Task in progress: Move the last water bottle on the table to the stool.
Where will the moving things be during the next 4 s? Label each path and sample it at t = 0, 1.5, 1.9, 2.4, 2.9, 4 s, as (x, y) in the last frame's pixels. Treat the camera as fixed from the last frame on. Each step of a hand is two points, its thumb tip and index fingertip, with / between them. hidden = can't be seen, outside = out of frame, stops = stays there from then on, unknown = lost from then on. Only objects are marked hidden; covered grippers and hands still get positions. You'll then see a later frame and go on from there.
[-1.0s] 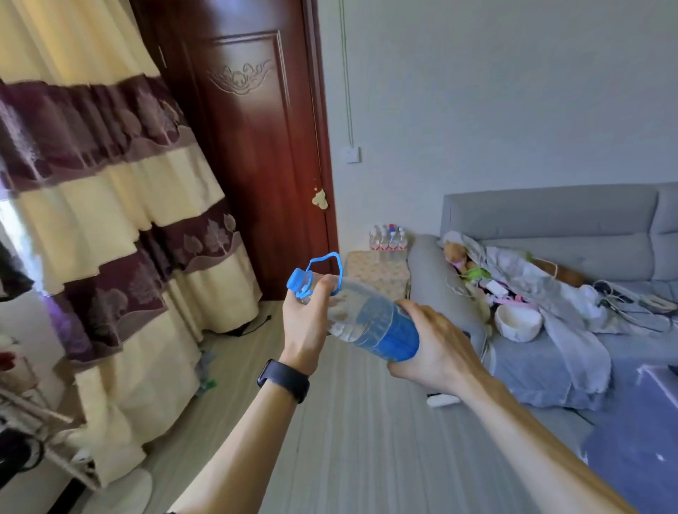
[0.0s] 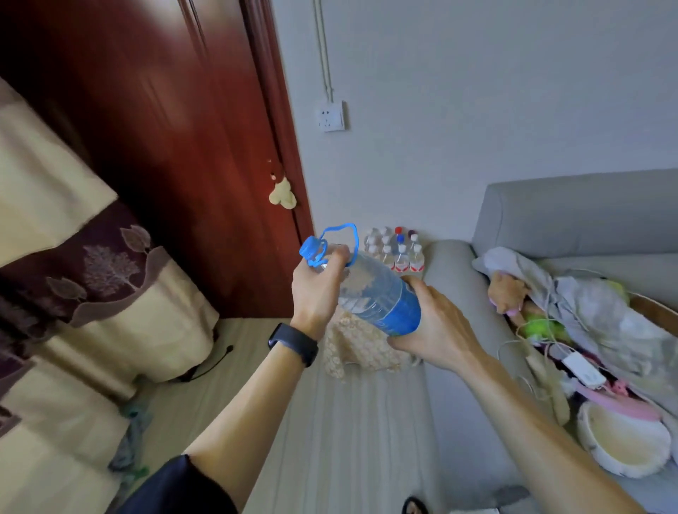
large clear water bottle with blue cap and handle: (369, 288) (343, 223) (350, 224) stops
left hand: (344, 252)/(350, 258) (349, 228)/(342, 228) (362, 233)/(346, 229) (359, 239)/(343, 231) (357, 240)/(344, 227) (350, 244)/(345, 240)
right hand: (390, 343)/(397, 284) (363, 240)/(370, 232) (363, 242)/(371, 234) (364, 245)/(372, 237) (364, 242)/(372, 237) (367, 232)/(371, 230)

